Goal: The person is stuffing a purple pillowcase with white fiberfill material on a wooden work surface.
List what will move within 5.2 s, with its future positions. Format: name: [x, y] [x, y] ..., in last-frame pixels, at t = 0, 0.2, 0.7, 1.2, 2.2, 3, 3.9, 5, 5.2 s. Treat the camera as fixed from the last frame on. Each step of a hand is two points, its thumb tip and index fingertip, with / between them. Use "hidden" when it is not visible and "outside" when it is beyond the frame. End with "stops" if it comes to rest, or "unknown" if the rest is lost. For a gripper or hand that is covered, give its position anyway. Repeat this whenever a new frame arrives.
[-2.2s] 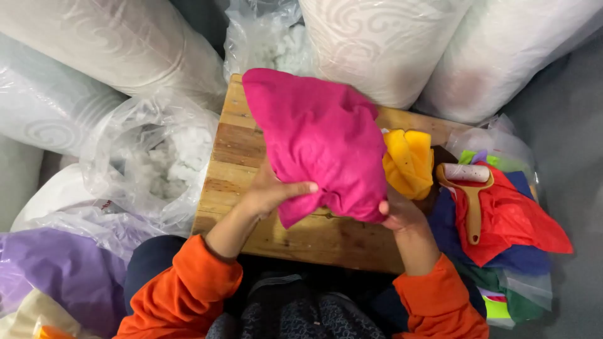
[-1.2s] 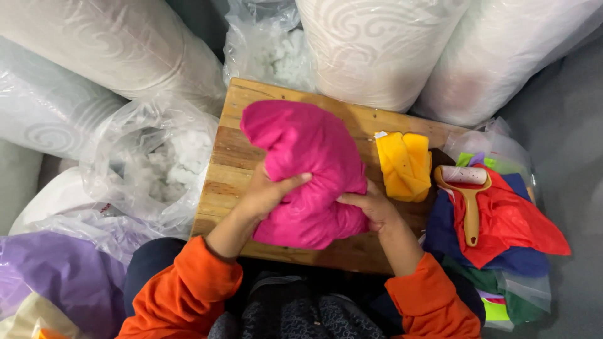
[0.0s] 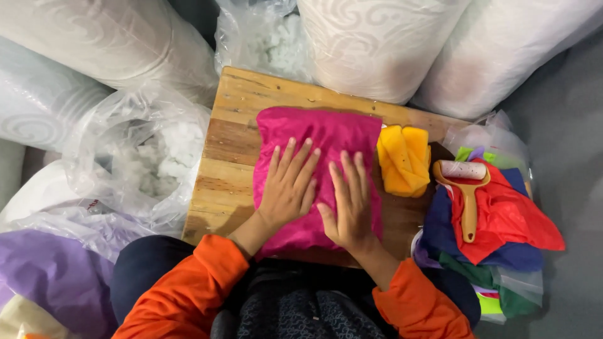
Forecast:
pink pillow: [318, 179] [318, 179] [318, 179] [318, 179] [326, 163] [317, 177] stops
left hand: [315, 182]/[320, 151] [315, 186]/[313, 154] [314, 171]/[319, 143] [321, 194]/[329, 161] [287, 133]/[283, 122] [312, 193]/[317, 162] [318, 185]/[321, 153] [304, 156]/[299, 124] [319, 192]/[316, 152]
right hand: [319, 204]/[331, 163] [309, 196]/[315, 164] [324, 177]/[334, 146] [319, 198]/[321, 171] [379, 147]/[384, 141] [308, 194]/[312, 163] [318, 185]/[321, 160] [331, 139]/[340, 115] [332, 189]/[344, 158]

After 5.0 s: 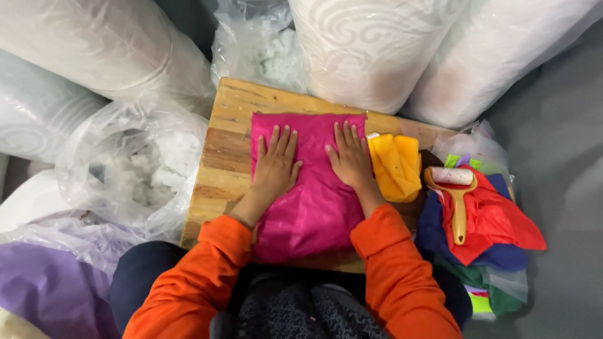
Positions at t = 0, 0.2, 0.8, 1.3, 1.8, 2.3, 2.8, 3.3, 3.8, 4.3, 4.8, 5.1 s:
pink pillow: [310, 186] [310, 186] [310, 186] [310, 186] [310, 186] [330, 191] [311, 171] [352, 167] stops
left hand: [301, 163]/[296, 133] [318, 198]/[314, 160] [324, 220]/[317, 183] [314, 198]/[299, 162] [303, 197]/[300, 168] [286, 175]/[283, 168] [290, 161]/[275, 154] [310, 160]/[311, 144] [448, 144]/[458, 136] [437, 133]/[438, 125] [420, 118]/[432, 109] [446, 139]/[435, 136]
right hand: [327, 147]/[335, 124] [330, 195]/[341, 165] [329, 205]/[332, 179] [322, 205]/[334, 177] [321, 204]/[326, 178] [369, 178]/[375, 174] [347, 195]/[363, 167] [365, 197]/[394, 169] [429, 190]/[438, 178] [427, 196]/[437, 182] [430, 197]/[437, 185] [440, 199]/[445, 188]

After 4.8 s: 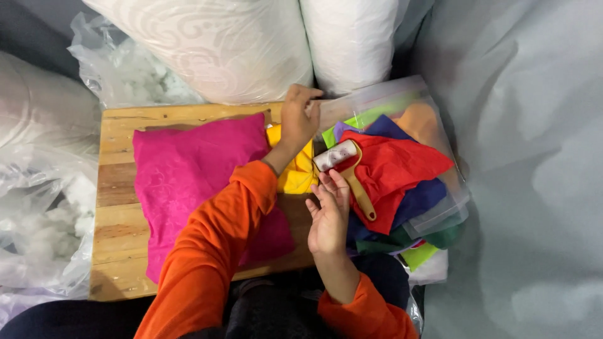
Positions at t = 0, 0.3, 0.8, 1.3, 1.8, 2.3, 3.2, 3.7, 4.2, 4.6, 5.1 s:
pink pillow: [200, 184] [200, 184] [200, 184] [200, 184] [200, 184] [200, 184] [200, 184] [181, 220] [234, 206] [206, 231] [211, 254]
clear plastic zip bag: hidden [381, 112] [369, 105] [202, 157] [203, 173] [177, 188] [87, 171] [100, 170] [133, 174] [127, 181] [139, 182]
left hand: [316, 103]/[322, 91] [362, 114]/[353, 114] [299, 101]/[299, 103] [129, 189]/[131, 181] [122, 194]/[109, 181] [215, 232]/[213, 225] [105, 210]/[104, 189] [110, 209]/[115, 194] [157, 195]/[160, 170] [172, 203]/[178, 176] [193, 216]/[194, 184]
right hand: [321, 188]/[331, 171] [331, 186]/[341, 172] [326, 185]/[333, 172] [287, 177]/[300, 173] [255, 198]/[265, 180] [220, 235]/[224, 222] [168, 230]/[221, 173] [219, 204]/[214, 166] [282, 217]/[269, 175] [254, 230]/[234, 201] [236, 254]/[236, 217]

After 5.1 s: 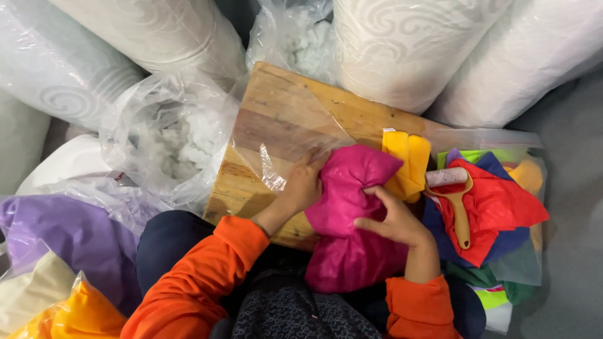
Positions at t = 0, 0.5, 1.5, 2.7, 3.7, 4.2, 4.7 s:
pink pillow: [353, 217] [328, 230] [355, 206] [336, 209] [323, 197] [323, 171] [324, 177]
clear plastic zip bag: [285, 132] [279, 131] [351, 128] [328, 129] [318, 120] [316, 125] [313, 132]
left hand: [317, 178]/[330, 152] [325, 182]/[342, 150] [339, 193]/[358, 180] [333, 180]/[344, 169] [303, 145]/[317, 138] [300, 153]/[319, 150] [333, 206]/[345, 162]
right hand: [356, 225]/[360, 194] [335, 190]/[344, 162] [382, 174]/[369, 168] [348, 194]/[353, 184] [329, 193]/[327, 163] [311, 162]/[317, 142] [315, 182]/[315, 160]

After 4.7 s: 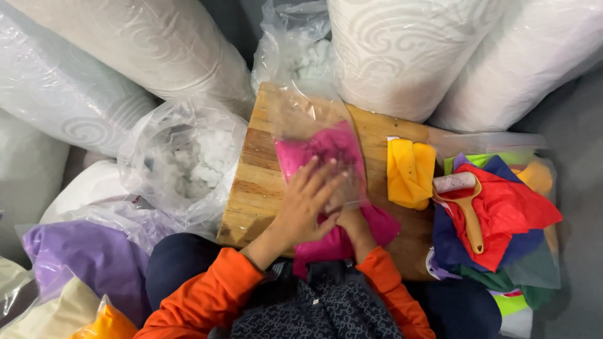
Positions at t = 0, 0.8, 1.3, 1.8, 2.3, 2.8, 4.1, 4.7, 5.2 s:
pink pillow: [330, 188] [311, 163] [316, 174] [306, 135] [309, 141] [307, 146] [352, 187] [338, 177] [342, 176]
clear plastic zip bag: [316, 146] [307, 141] [311, 150] [303, 129] [307, 134] [307, 144] [351, 194] [335, 183] [339, 180]
left hand: [340, 217]/[349, 174] [285, 184]/[297, 150] [275, 207]/[280, 177] [276, 204]/[279, 174] [286, 189]/[291, 161] [321, 231]/[323, 214] [364, 245]/[371, 214] [332, 269]/[346, 248] [345, 203]/[350, 170]
right hand: [321, 193]/[320, 172] [290, 138]/[301, 113] [285, 157]/[307, 133] [276, 120]/[296, 93] [291, 135]/[302, 118] [326, 189]/[336, 172] [400, 244]/[404, 260] [370, 200]/[373, 176] [328, 209]/[333, 177]

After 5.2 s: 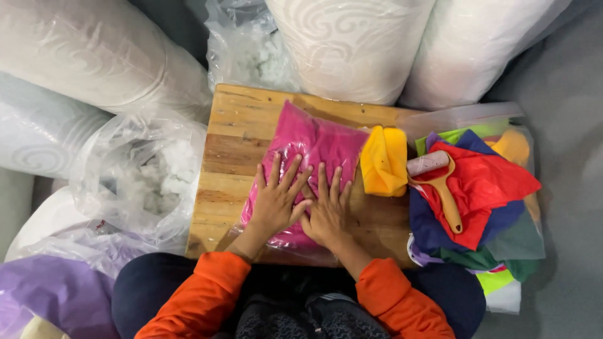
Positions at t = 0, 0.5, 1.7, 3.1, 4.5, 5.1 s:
pink pillow: [306, 174] [303, 176] [307, 182] [299, 222] [302, 211] [297, 191]
clear plastic zip bag: [303, 179] [302, 180] [307, 182] [299, 217] [302, 208] [299, 188]
folded yellow cloth: [384, 161] [384, 161] [384, 161] hidden [380, 155] [332, 161]
left hand: [312, 202]/[313, 168] [313, 198]/[310, 165] [304, 169]/[303, 145] [263, 183]/[273, 182] [269, 174]/[255, 160] [323, 243]/[297, 193]
right hand: [298, 209]/[299, 176] [300, 209]/[300, 178] [306, 166]/[307, 143] [356, 180]/[340, 168] [379, 177]/[391, 148] [318, 198]/[334, 161]

